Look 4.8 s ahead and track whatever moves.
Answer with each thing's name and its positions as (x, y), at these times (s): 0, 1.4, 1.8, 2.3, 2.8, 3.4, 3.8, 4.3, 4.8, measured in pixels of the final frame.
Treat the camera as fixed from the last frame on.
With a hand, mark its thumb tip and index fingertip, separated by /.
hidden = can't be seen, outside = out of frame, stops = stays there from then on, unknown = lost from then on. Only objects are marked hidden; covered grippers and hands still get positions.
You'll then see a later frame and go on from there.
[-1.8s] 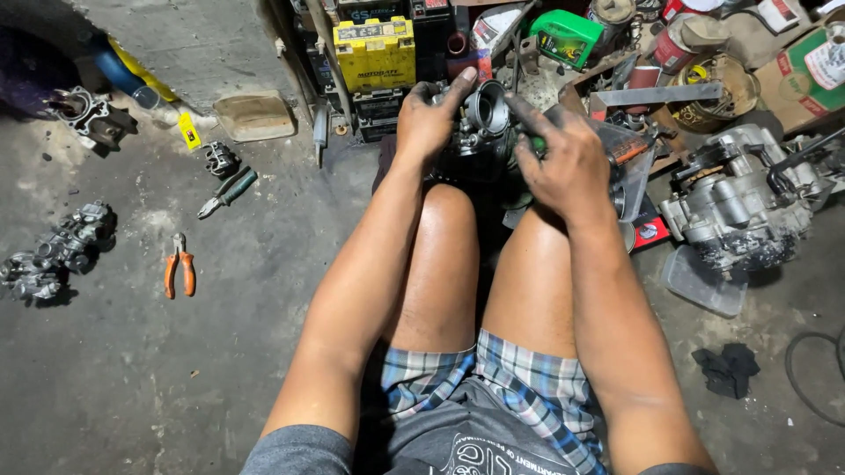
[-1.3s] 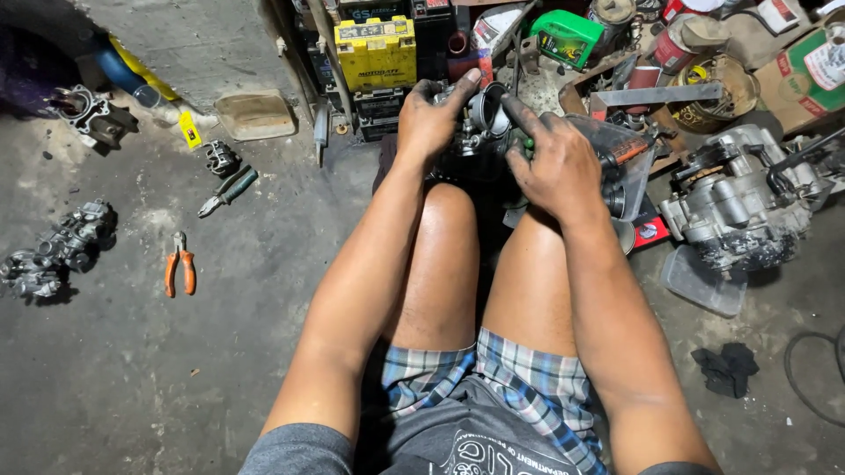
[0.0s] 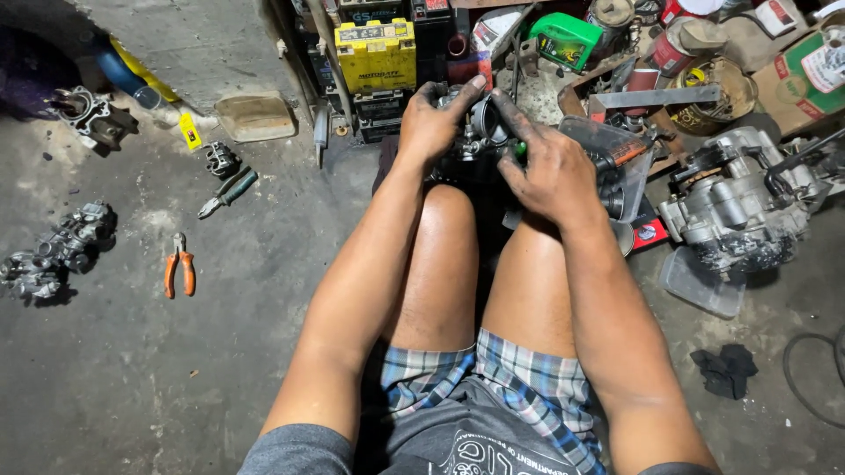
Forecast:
metal carburetor body: (471, 123) (474, 112) (471, 109) (468, 105) (461, 98) (443, 81) (434, 87) (434, 81) (440, 82)
green-handled cleaning brush: (515, 148) (547, 122) (559, 116) (578, 119) (560, 127) (571, 129) (524, 156) (533, 146) (535, 123)
left hand: (477, 87)/(432, 94) (453, 77)/(469, 103) (452, 74)/(469, 93) (445, 70)/(464, 92) (435, 69)/(447, 81) (408, 62)/(431, 52) (397, 61)/(427, 52) (412, 64)/(422, 64) (428, 68)/(422, 66)
right hand: (510, 157)/(504, 96) (566, 129)/(566, 120) (581, 122)/(582, 113) (606, 124)/(598, 117) (583, 126)/(574, 125) (582, 106)/(579, 113) (516, 161)/(525, 150) (529, 141)/(535, 129) (551, 123)/(551, 117)

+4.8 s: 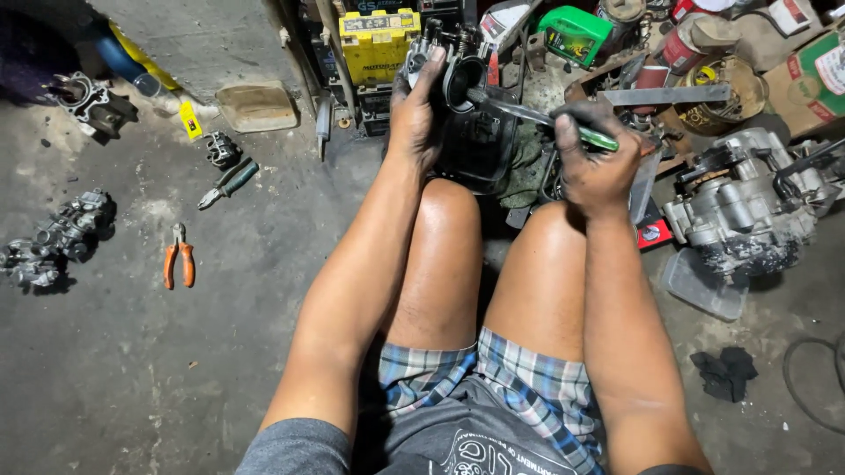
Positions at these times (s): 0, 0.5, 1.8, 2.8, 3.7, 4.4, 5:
metal carburetor body: (448, 75) (449, 76) (453, 68) (452, 68) (449, 68) (458, 73) (470, 88)
green-handled cleaning brush: (544, 120) (586, 120) (542, 107) (543, 111) (553, 116) (548, 118) (594, 88)
left hand: (436, 61)/(429, 59) (433, 60)/(443, 62) (430, 57)/(440, 55) (434, 61)/(418, 64) (430, 59)/(423, 59) (439, 55)/(433, 77) (455, 55)/(426, 88)
right hand: (560, 120)/(560, 114) (600, 112)/(599, 111) (560, 121)/(570, 108) (566, 118)/(572, 117) (576, 121)/(579, 120) (562, 126)/(570, 116) (602, 115)/(604, 98)

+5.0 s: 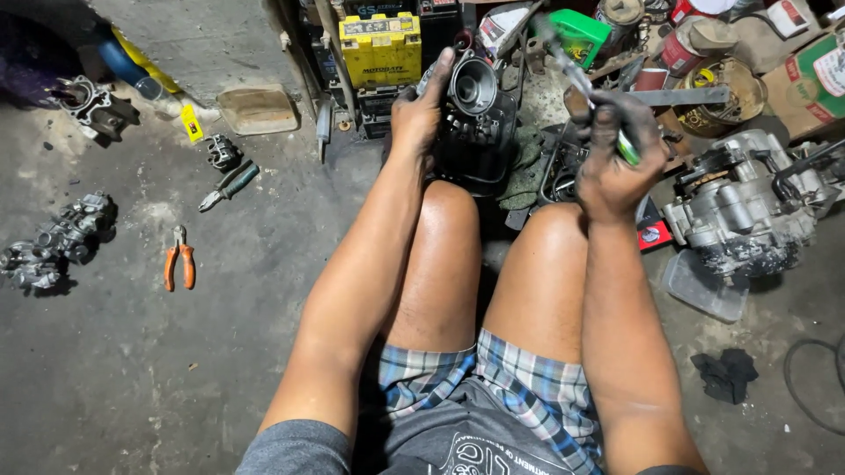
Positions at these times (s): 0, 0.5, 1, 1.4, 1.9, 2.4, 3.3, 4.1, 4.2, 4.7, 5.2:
metal carburetor body: (466, 92) (487, 109) (495, 114) (495, 114) (495, 120) (496, 120) (499, 121) stops
green-handled cleaning brush: (588, 91) (548, 115) (553, 112) (553, 115) (551, 118) (553, 118) (563, 119) (558, 120) (558, 119) (571, 122) (563, 121)
left hand: (450, 60)/(423, 92) (478, 79)/(449, 104) (495, 91)/(439, 101) (496, 88)/(460, 111) (493, 87)/(458, 144) (494, 86)/(464, 142) (498, 89)/(476, 129) (502, 88)/(480, 106) (504, 90)/(480, 111) (503, 88)/(479, 118) (504, 89)/(481, 106)
right hand: (596, 117)/(598, 101) (527, 108)/(535, 94) (522, 102)/(533, 103) (529, 111)/(531, 104) (523, 110)/(533, 114) (525, 107)/(532, 113) (542, 108)/(536, 107) (536, 115)/(532, 107) (537, 116)/(533, 110) (549, 112)/(537, 106) (536, 106)/(535, 105)

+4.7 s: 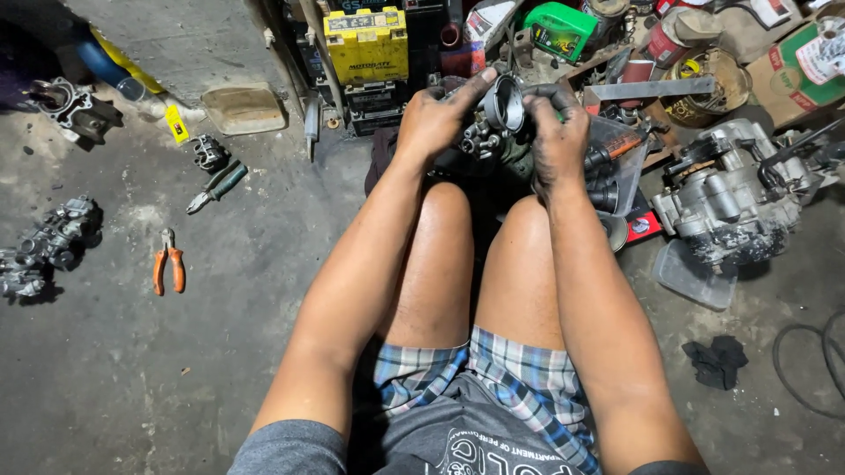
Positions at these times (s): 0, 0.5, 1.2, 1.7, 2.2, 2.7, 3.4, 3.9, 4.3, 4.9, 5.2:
left hand: (488, 79)/(466, 110) (490, 80)/(468, 99) (488, 79)/(470, 101) (495, 84)/(457, 95) (500, 85)/(460, 95) (493, 82)/(472, 97) (496, 84)/(461, 100) (502, 86)/(453, 94) (496, 85)/(469, 98) (500, 88)/(454, 97) (497, 85)/(452, 97)

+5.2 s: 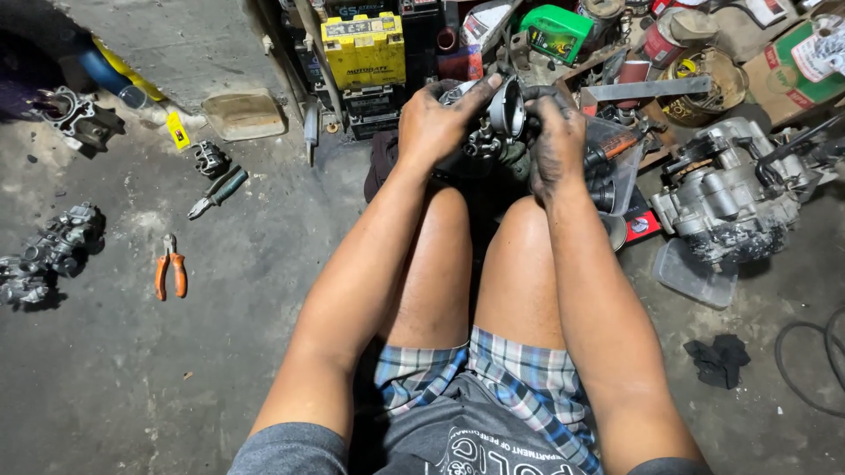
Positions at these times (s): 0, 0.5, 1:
right hand: (539, 101)/(527, 98) (526, 112)/(521, 102) (529, 113)/(525, 95)

